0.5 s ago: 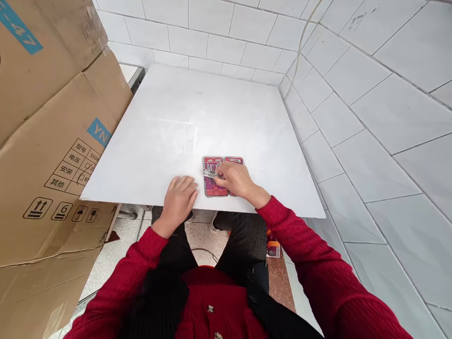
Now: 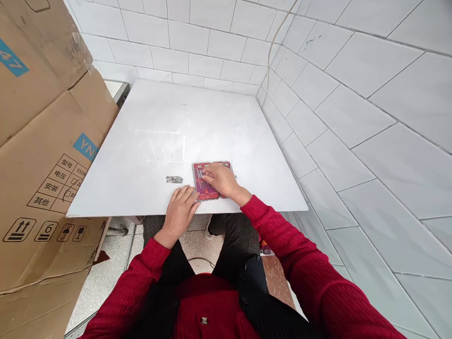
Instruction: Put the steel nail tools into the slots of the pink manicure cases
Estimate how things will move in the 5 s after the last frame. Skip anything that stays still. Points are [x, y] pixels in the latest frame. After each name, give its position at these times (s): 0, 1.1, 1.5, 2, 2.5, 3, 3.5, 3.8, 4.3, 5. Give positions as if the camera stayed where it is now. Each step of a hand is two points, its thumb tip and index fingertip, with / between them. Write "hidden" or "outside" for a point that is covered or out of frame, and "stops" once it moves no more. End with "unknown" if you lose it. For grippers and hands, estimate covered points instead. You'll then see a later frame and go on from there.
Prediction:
thin steel nail tool: [198, 176] [198, 176] [198, 176] [198, 176] [200, 174] [200, 175] [198, 174] [197, 172] [191, 161] [180, 178]
right hand: [204, 177]/[203, 175] [252, 180]/[249, 182] [229, 184]/[228, 187] [208, 180]/[209, 183] [200, 174]/[205, 171] [200, 178]/[200, 177] [200, 174]/[202, 177] [199, 171]/[201, 175] [192, 161]/[193, 164] [200, 173]/[205, 177]

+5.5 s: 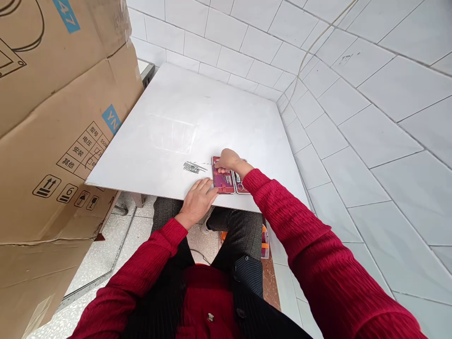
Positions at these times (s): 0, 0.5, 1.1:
slim steel manicure pick: [218, 166] [217, 163] [204, 150]
right hand: [217, 169]/[216, 171] [216, 165]/[217, 168] [205, 153]/[202, 157]

